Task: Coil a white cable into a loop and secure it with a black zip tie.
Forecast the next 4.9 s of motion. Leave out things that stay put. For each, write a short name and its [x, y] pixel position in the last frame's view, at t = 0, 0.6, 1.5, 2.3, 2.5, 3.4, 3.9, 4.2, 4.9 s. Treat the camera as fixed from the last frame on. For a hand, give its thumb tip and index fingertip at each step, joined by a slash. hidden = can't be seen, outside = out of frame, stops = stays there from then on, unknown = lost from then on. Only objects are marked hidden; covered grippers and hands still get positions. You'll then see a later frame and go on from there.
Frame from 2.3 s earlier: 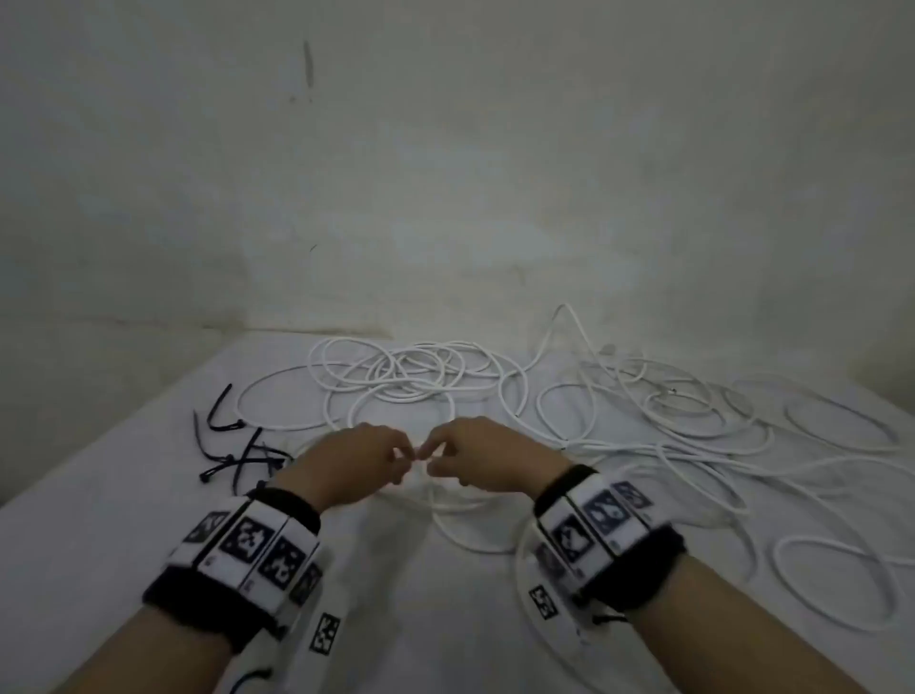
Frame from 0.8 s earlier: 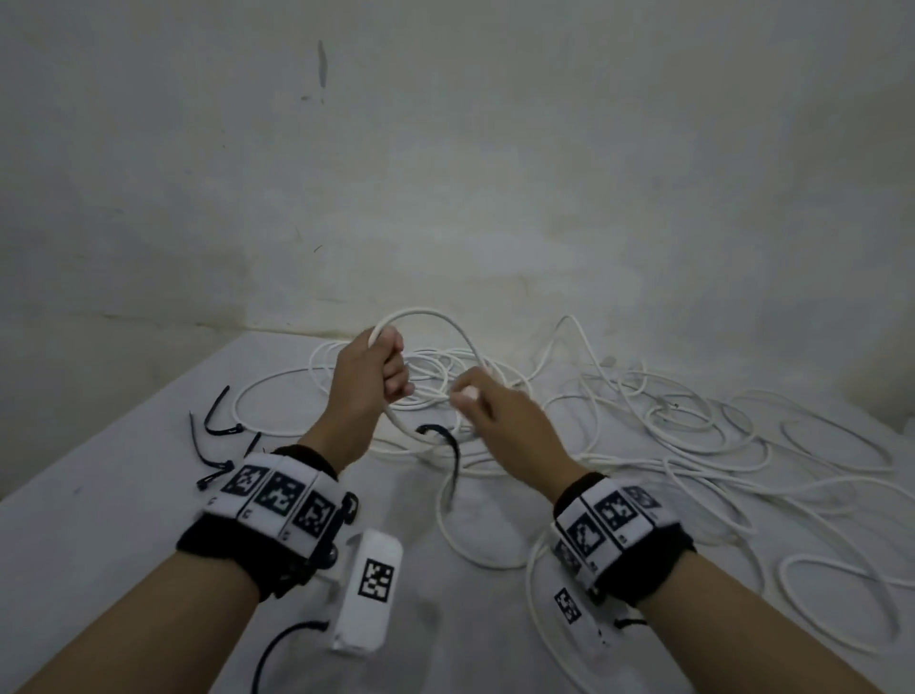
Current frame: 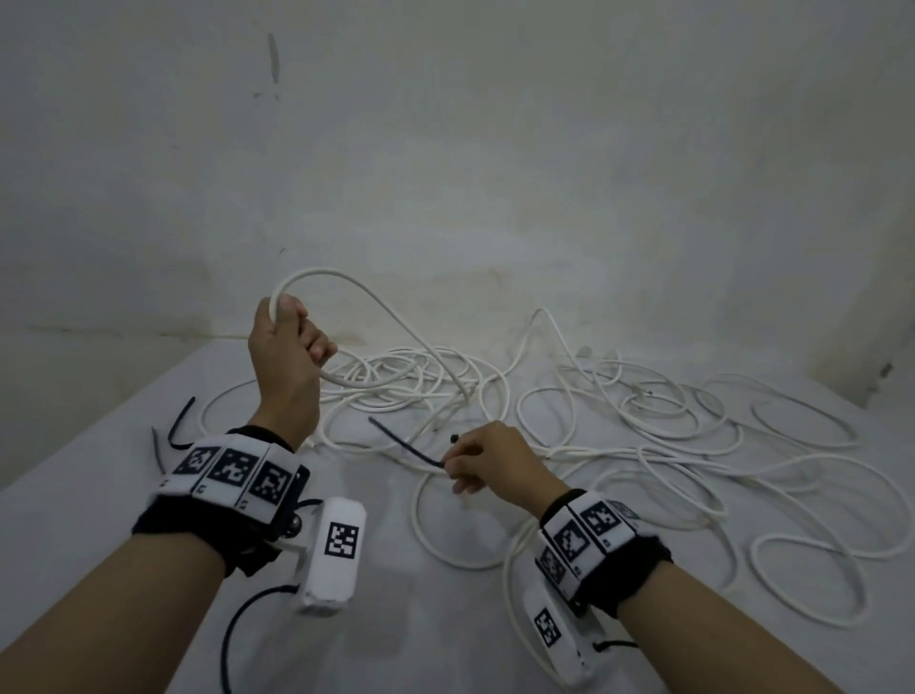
white cable: [350, 322] [386, 390] [493, 392] [374, 204] [459, 269] [437, 217] [497, 331] [499, 388] [384, 253]
black zip tie: [410, 448] [387, 497] stops
left hand: [285, 297]/[304, 315] [364, 343]/[372, 365] [481, 333]/[483, 362] [395, 175]/[398, 206] [463, 204]/[447, 234] [405, 169]/[424, 205] [505, 338]/[484, 377] [494, 311]/[471, 373] [318, 200]/[332, 237]
right hand: [451, 463]/[445, 464] [420, 380]/[397, 367] [505, 334]/[514, 355] [558, 348]/[555, 346] [512, 276]/[530, 214] [541, 319]/[501, 305] [454, 385]/[442, 367] [493, 322]/[497, 315] [537, 368]/[486, 328]

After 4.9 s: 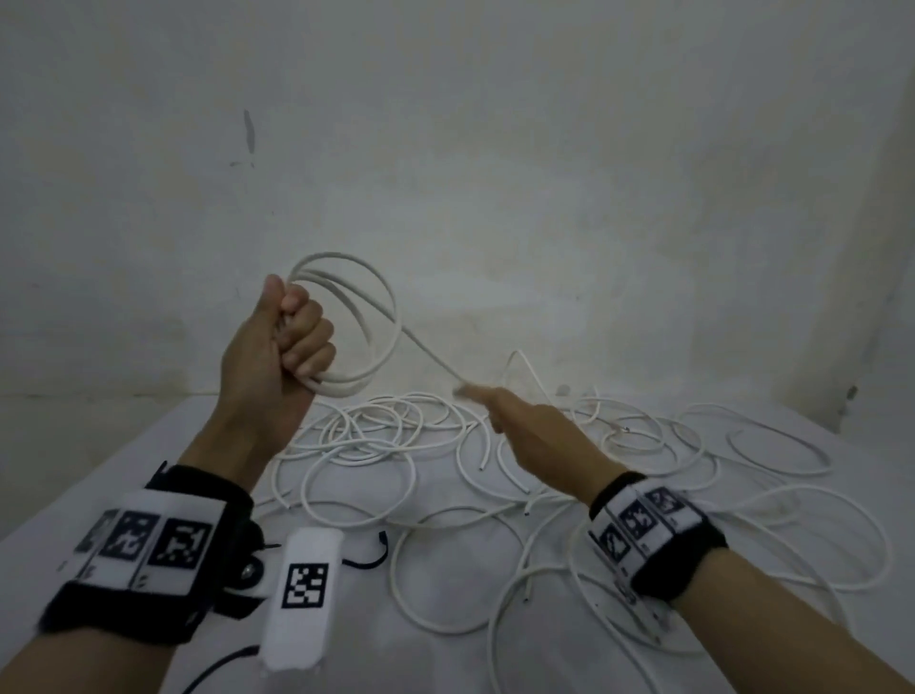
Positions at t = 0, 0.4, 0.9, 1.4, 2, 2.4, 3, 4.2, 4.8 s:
white cable: [347, 318] [370, 352] [411, 420] [417, 451] [399, 511] [394, 497] [278, 504] [343, 494] [399, 492]
black zip tie: [367, 562] [367, 562] [367, 562] [367, 562] [367, 562] [367, 562] [367, 562] [322, 428] [404, 392]
left hand: [279, 275]/[292, 311] [345, 309]/[348, 342] [399, 380]/[402, 433] [399, 378]/[398, 426] [408, 414]/[376, 467] [381, 397]/[384, 448] [289, 412]/[273, 472] [311, 397]/[320, 404] [385, 389]/[405, 395]
right hand: [507, 418]/[454, 382] [384, 538]/[379, 535] [374, 368]/[400, 314] [428, 397]/[432, 390] [399, 459]/[416, 420] [412, 435]/[429, 427] [305, 441]/[308, 481] [346, 441]/[357, 439] [410, 389]/[406, 361]

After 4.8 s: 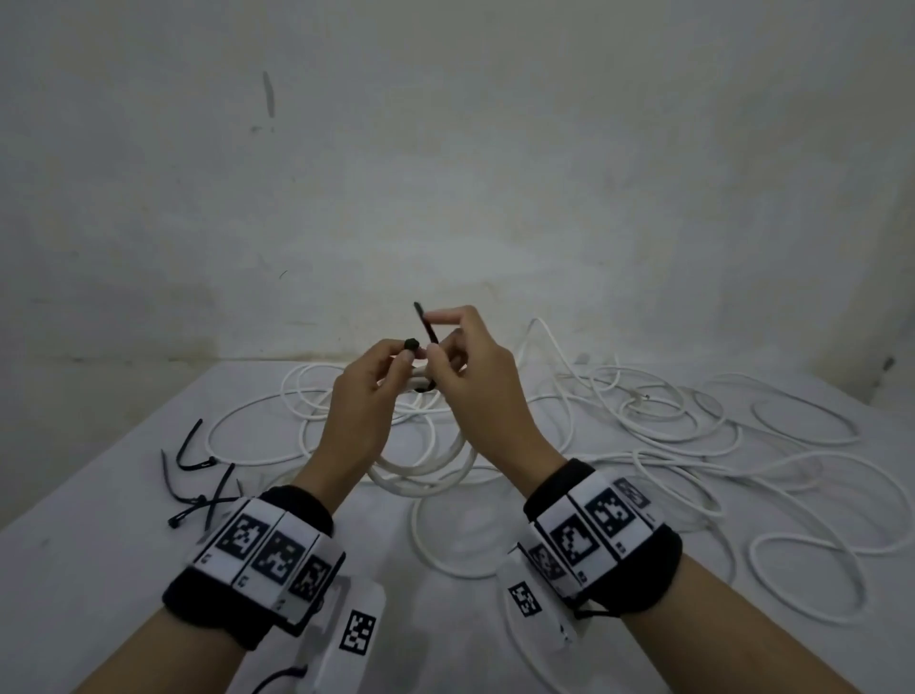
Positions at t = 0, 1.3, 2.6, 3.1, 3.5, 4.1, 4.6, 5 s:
white cable: [420, 444] [404, 468] [421, 463] [435, 463] [444, 465] [423, 446] [406, 384] [426, 394]
black zip tie: [426, 343] [413, 383] [436, 383] [433, 388] [444, 387] [396, 362] [390, 326] [395, 339]
left hand: [406, 346]/[426, 352] [405, 371]/[416, 386] [452, 420]/[444, 406] [466, 421]/[451, 401] [465, 409]/[450, 391] [415, 356]/[399, 356] [378, 341]/[372, 359] [398, 341]/[406, 381]
right hand: [431, 345]/[427, 317] [412, 371]/[420, 377] [431, 308]/[433, 330] [426, 322]/[432, 342] [442, 317]/[443, 337] [413, 354]/[422, 373] [426, 375]/[441, 361] [443, 338]/[461, 363]

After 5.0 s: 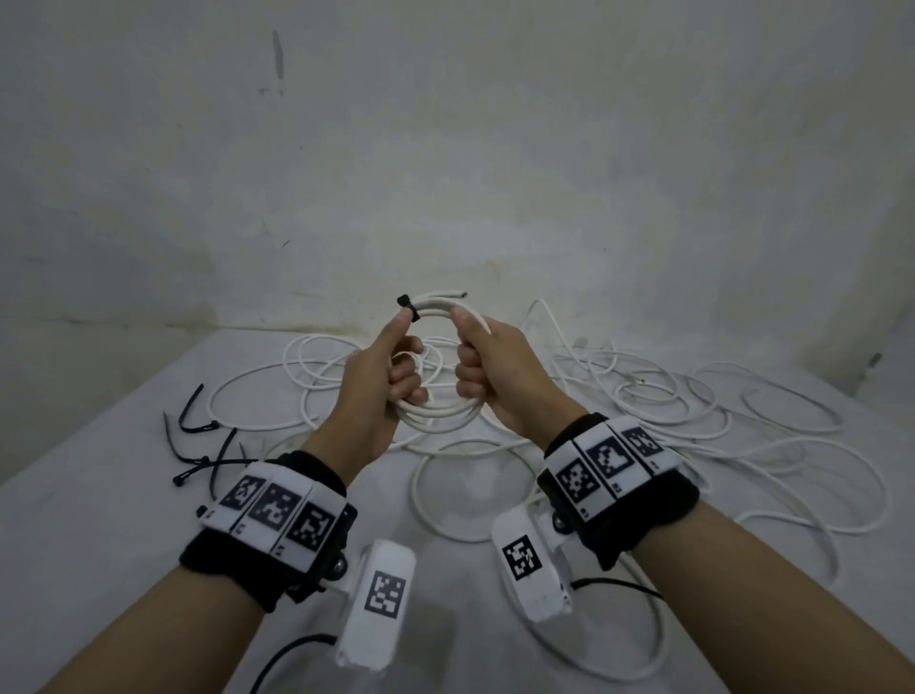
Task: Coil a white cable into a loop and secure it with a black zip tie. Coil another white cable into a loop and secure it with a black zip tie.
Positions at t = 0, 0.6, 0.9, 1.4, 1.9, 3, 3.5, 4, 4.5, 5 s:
white cable: [436, 361] [568, 355] [738, 385] outside outside outside stops
black zip tie: [407, 306] [546, 299] [708, 339] outside [907, 442] [905, 459] stops
white cable: hidden hidden [670, 473] [670, 473] [670, 473] [670, 473] [660, 476] [659, 443] [609, 333] [567, 318]
left hand: [408, 310]/[415, 349] [540, 316]/[537, 313] [696, 358]/[701, 334] outside/[914, 468] outside/[898, 507] [753, 486]/[747, 456] [645, 469]/[620, 440] [649, 381]/[636, 377] [529, 241]/[532, 224] [503, 240]/[525, 225]
right hand: [452, 309]/[470, 334] [604, 334]/[583, 292] [764, 371]/[760, 337] outside outside [803, 515]/[825, 514] [774, 499]/[766, 481] [672, 415]/[666, 428] [628, 365]/[620, 382] [605, 309]/[608, 326]

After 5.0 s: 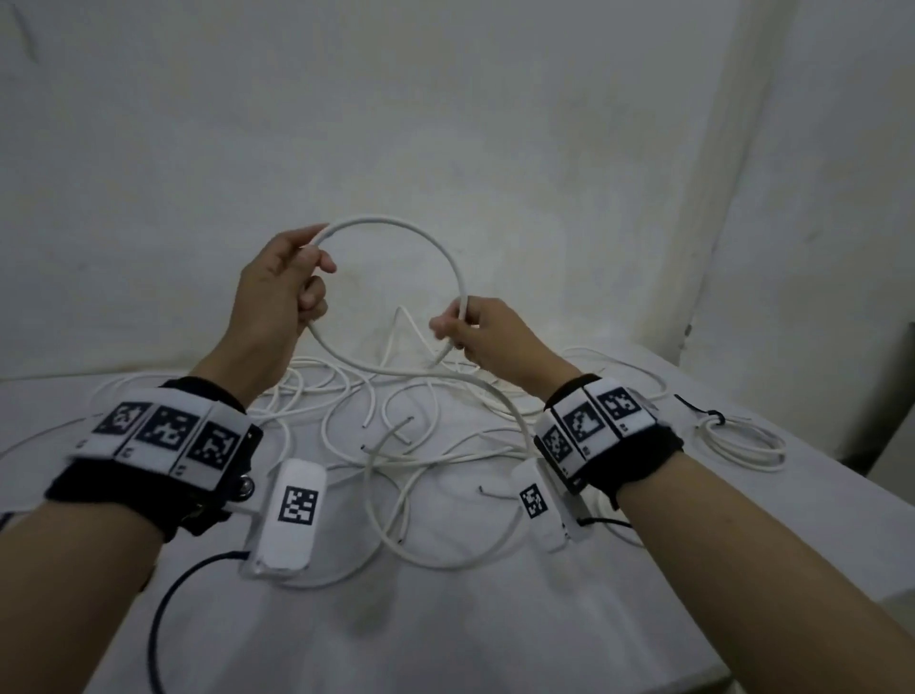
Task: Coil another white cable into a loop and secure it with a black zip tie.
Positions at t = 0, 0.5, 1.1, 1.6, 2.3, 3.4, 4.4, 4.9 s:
white cable: [389, 329] [370, 290] [207, 269] [374, 338] [328, 324] [300, 328] [343, 426] [330, 440]
left hand: [313, 252]/[332, 235] [327, 284]/[367, 289] [116, 197]/[132, 219] [311, 308]/[314, 333] [329, 308]/[340, 319] [265, 291]/[280, 312] [343, 340]/[375, 379] [323, 339]/[351, 366]
right hand: [434, 315]/[439, 332] [403, 303]/[409, 314] [465, 358]/[477, 380] [493, 273]/[471, 271] [343, 365]/[332, 341] [363, 414]/[383, 418] [405, 358]/[379, 350] [367, 382]/[341, 310]

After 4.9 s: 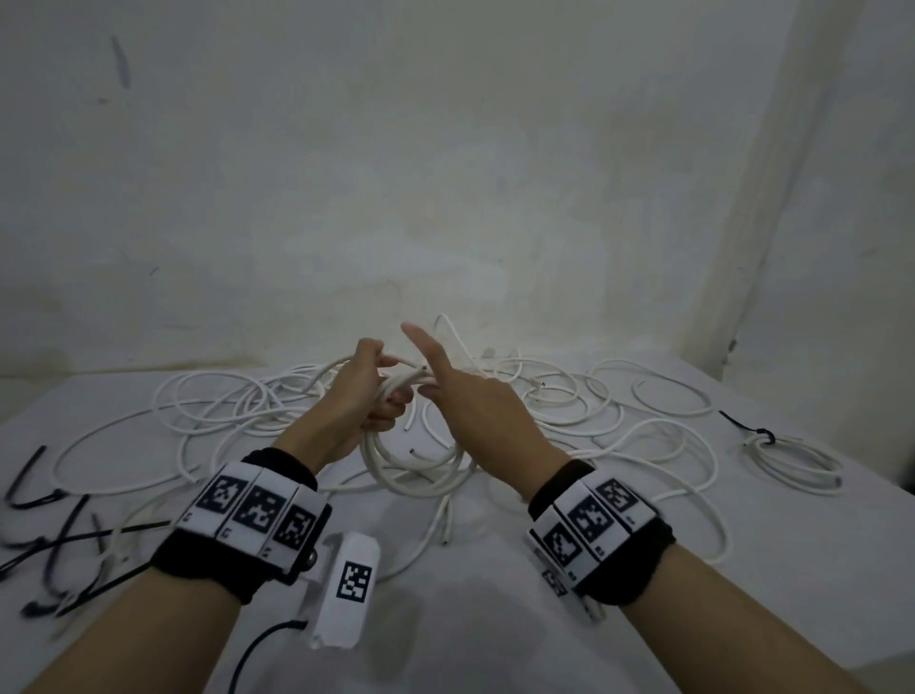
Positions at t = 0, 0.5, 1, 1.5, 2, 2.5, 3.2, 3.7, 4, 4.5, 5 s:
white cable: [416, 436] [446, 406] [441, 430] [426, 446] [414, 394] [414, 437] [377, 466] [81, 425] [43, 460] [155, 450] [322, 434]
black zip tie: [104, 588] [104, 588] [104, 588] [104, 588] [104, 588] [104, 588] [104, 588] [104, 588] [95, 578] [196, 440] [299, 420]
left hand: [381, 343]/[407, 369] [318, 330]/[376, 324] [416, 356]/[429, 392] [417, 361]/[412, 404] [356, 334]/[366, 380] [392, 351]/[390, 407] [371, 385]/[383, 431] [35, 352]/[52, 396] outside/[21, 430] [96, 376]/[130, 421] [297, 359]/[306, 351]
right hand: [423, 385]/[403, 315] [455, 356]/[457, 346] [446, 375]/[458, 378] [429, 393]/[435, 375] [428, 348]/[434, 379] [401, 398]/[427, 358] [407, 391]/[402, 386] [201, 468]/[204, 470] [184, 552]/[183, 537] [255, 469]/[262, 454] [327, 424]/[310, 430]

